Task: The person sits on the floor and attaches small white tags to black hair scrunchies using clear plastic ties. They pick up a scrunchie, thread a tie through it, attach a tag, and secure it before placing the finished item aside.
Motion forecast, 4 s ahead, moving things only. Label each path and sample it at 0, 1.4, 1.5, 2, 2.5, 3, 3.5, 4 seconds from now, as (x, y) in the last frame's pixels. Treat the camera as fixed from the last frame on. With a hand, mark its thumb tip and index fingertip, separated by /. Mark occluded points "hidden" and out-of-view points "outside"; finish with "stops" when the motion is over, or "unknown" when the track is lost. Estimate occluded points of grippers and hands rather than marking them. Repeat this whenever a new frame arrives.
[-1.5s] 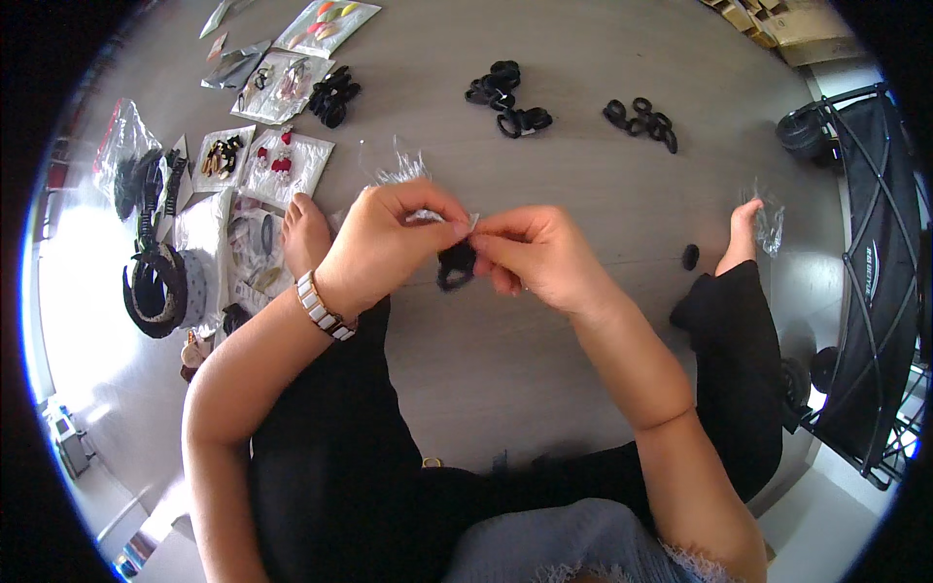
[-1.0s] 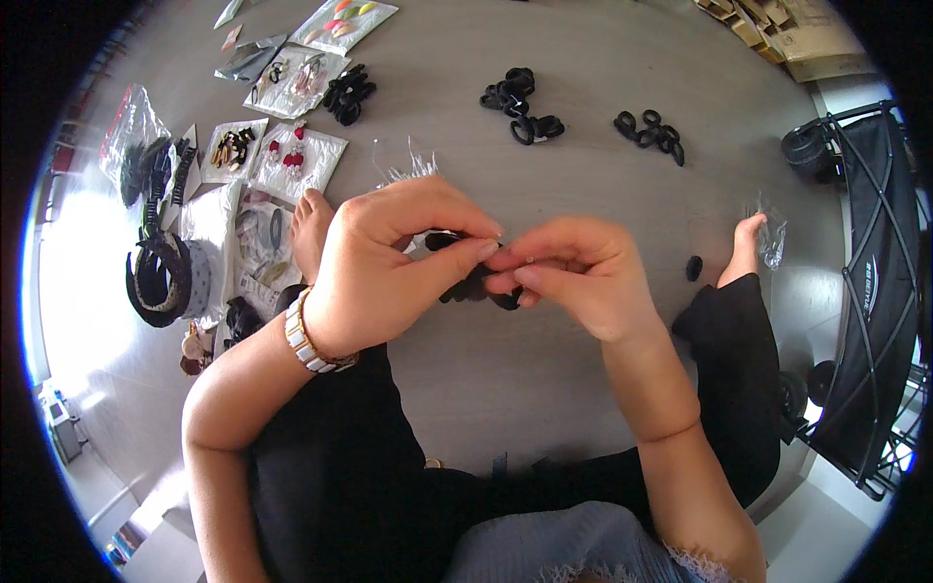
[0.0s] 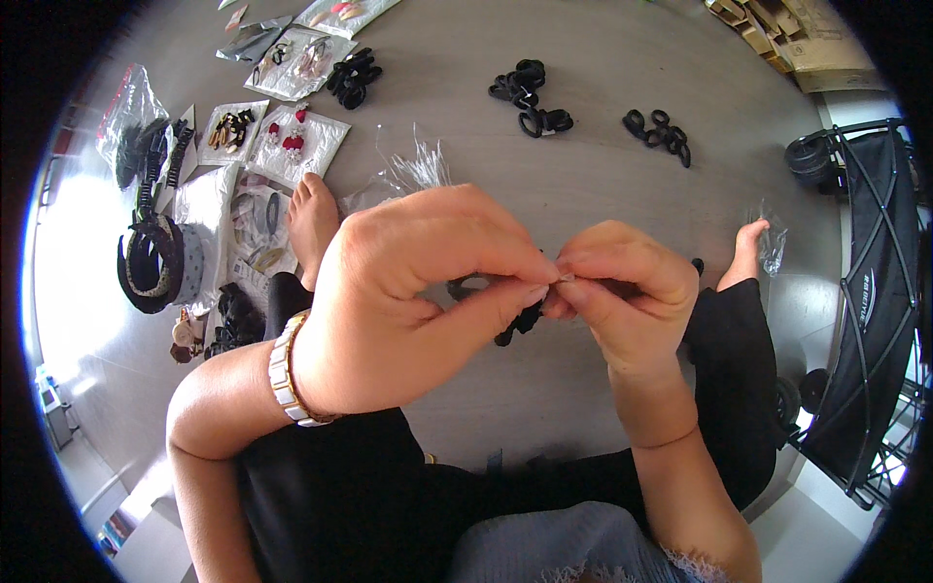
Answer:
bunch of black scrunchies: (519, 310) (534, 306) (532, 307) (529, 314) (518, 334) (526, 281) (512, 149) (500, 105)
left hand: (514, 288)/(530, 279) (511, 289)/(507, 273) (510, 288)/(507, 271) (510, 293)/(504, 274) (512, 308)/(490, 283) (499, 257)/(486, 231) (436, 207)/(443, 186) (406, 235)/(412, 223)
right hand: (559, 289)/(567, 272) (561, 289)/(569, 276) (561, 288)/(569, 274) (560, 292)/(568, 279) (552, 295)/(560, 276) (559, 258)/(561, 223) (541, 136)/(544, 127) (657, 142)/(678, 132)

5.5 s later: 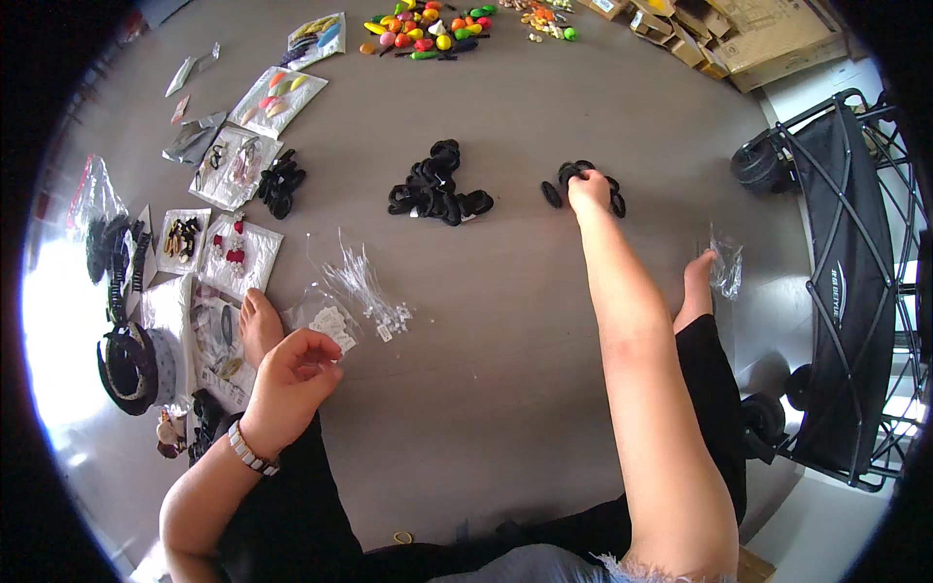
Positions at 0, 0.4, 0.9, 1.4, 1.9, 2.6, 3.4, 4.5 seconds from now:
bunch of black scrunchies: (571, 176) (554, 192) (388, 364) (313, 398) (240, 390) (239, 377) (241, 360) (268, 377)
clear plastic tie: hidden hidden hidden hidden hidden (384, 310) (407, 286) (333, 367)
left hand: (334, 374)/(334, 352) (335, 372)/(335, 351) (417, 432)/(385, 335) (327, 415)/(318, 390) (292, 398)/(276, 382) (287, 375)/(271, 373) (275, 347)/(271, 337) (306, 367)/(290, 345)
right hand: (570, 178)/(578, 176) (558, 195)/(561, 191) (400, 348)/(391, 318) (345, 372)/(332, 347) (396, 314)/(400, 309) (390, 306)/(391, 301) (403, 287)/(401, 289) (358, 383)/(358, 376)

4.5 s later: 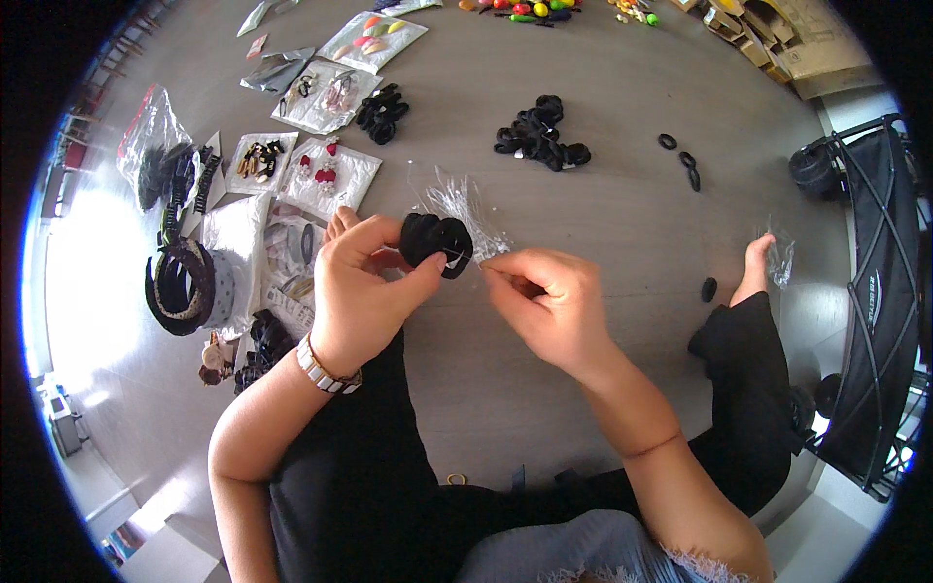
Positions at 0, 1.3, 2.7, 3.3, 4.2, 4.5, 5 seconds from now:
bunch of black scrunchies: (436, 243) (483, 267) (595, 250) (584, 258) (596, 349) (589, 348) (571, 341)
clear plastic tie: (469, 264) (480, 271) (597, 227) (583, 236) (607, 303) (597, 303) (577, 308)
small white tag: hidden hidden hidden hidden (590, 289) (585, 294) (567, 322)
left hand: (435, 265)/(419, 242) (448, 283)/(453, 270) (468, 268)/(459, 254) (468, 264)/(460, 264) (563, 304)/(582, 283) (554, 305)/(584, 280) (552, 329)/(570, 311)
right hand: (493, 282)/(495, 274) (514, 273)/(514, 270) (603, 232)/(600, 228) (591, 240)/(586, 237) (619, 316)/(613, 308) (609, 318)/(605, 304) (581, 322)/(576, 306)

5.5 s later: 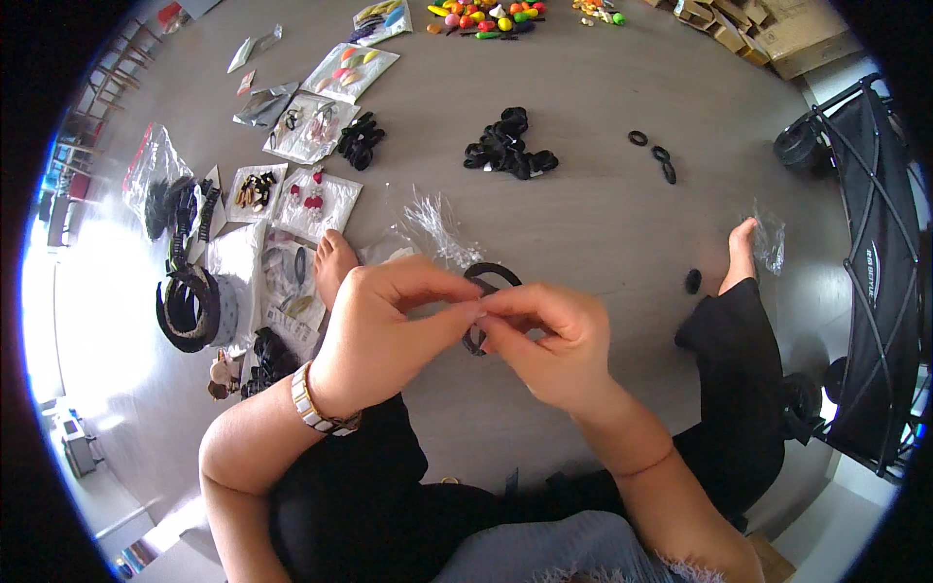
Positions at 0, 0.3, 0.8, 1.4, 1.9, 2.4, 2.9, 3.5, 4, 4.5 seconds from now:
bunch of black scrunchies: (485, 303) (481, 304) (467, 284) (486, 297) (488, 350) (487, 357) (483, 358) (455, 350) (466, 353) (460, 359)
clear plastic tie: (483, 306) (480, 309) (469, 283) (483, 278) (495, 320) (501, 332) (496, 327) (483, 294) (487, 302) (473, 322)
small white tag: (472, 308) (462, 305) (445, 300) hidden hidden hidden hidden (480, 314) hidden hidden
left hand: (469, 319)/(471, 306) (459, 311)/(463, 300) (432, 290)/(439, 284) (453, 297)/(457, 290) (473, 337)/(478, 320) (471, 348)/(478, 335) (475, 340)/(475, 323) (465, 298)/(454, 282) (476, 295)/(473, 284) (462, 311)/(466, 300)
right hand: (485, 318)/(482, 308) (482, 318)/(481, 307) (538, 287)/(503, 271) (525, 284)/(505, 263) (513, 327)/(517, 306) (510, 337)/(512, 321) (510, 336)/(513, 322) (497, 330)/(491, 303) (490, 328)/(489, 310) (493, 349)/(485, 333)

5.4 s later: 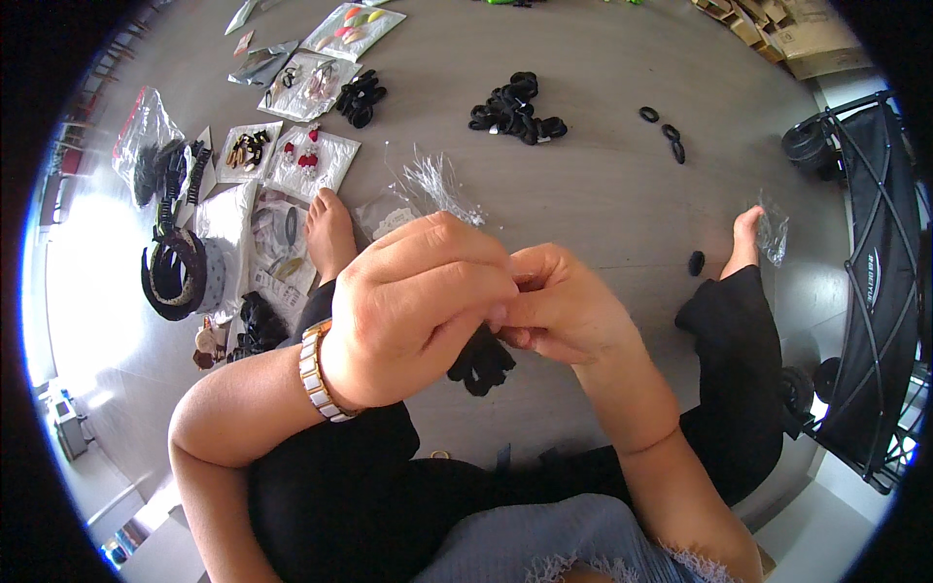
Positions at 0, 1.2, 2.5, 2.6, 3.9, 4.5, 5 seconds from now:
bunch of black scrunchies: (481, 360) (470, 286) (490, 288) (510, 309) (518, 317) stops
clear plastic tie: hidden (479, 256) (503, 244) (516, 266) (523, 292) stops
left hand: (477, 284)/(499, 288) (400, 221)/(413, 215) (479, 254)/(479, 241) (472, 274)/(475, 263) (482, 296)/(484, 292) stops
right hand: (491, 312)/(480, 301) (480, 258)/(477, 262) (515, 265)/(509, 253) (533, 282)/(532, 263) (537, 303)/(551, 294) (534, 302)/(547, 293) (532, 300)/(541, 289)

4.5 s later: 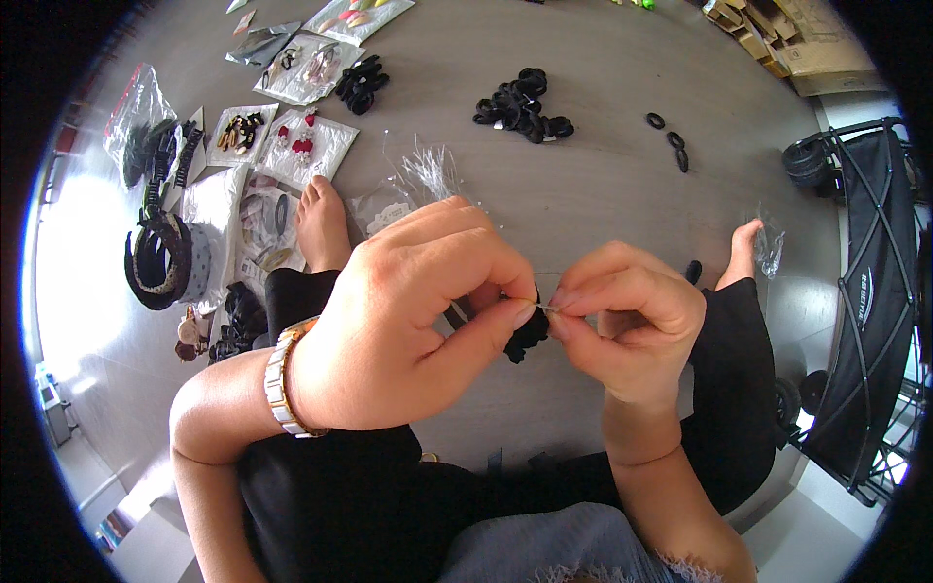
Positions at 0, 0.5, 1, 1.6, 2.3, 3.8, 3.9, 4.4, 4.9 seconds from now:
bunch of black scrunchies: (525, 331) (522, 331) (488, 257) (526, 142) stops
bunch of black scrunchies: (675, 140) (675, 140) (675, 140) (672, 147) (675, 152) (495, 229) (542, 218) (615, 243) (752, 381)
large bundle of black scrunchies: (362, 83) (362, 83) (362, 83) (362, 83) (362, 83) (362, 83) (362, 83) (407, 78) (656, 301)
left hand: (496, 308)/(499, 302) (502, 304)/(507, 300) (470, 239)/(482, 215) (388, 265)/(400, 247) (361, 300)/(369, 276) (375, 203)/(375, 204) (344, 124)/(342, 112) (406, 77)/(401, 55) (665, 331)/(656, 227)
right hand: (548, 312)/(566, 304) (546, 309)/(560, 299) (531, 228)/(532, 223) (678, 166)/(683, 165) (678, 153)/(685, 157) (497, 239)/(488, 217) (540, 224)/(539, 209) (611, 247)/(614, 236) (725, 369)/(741, 349)

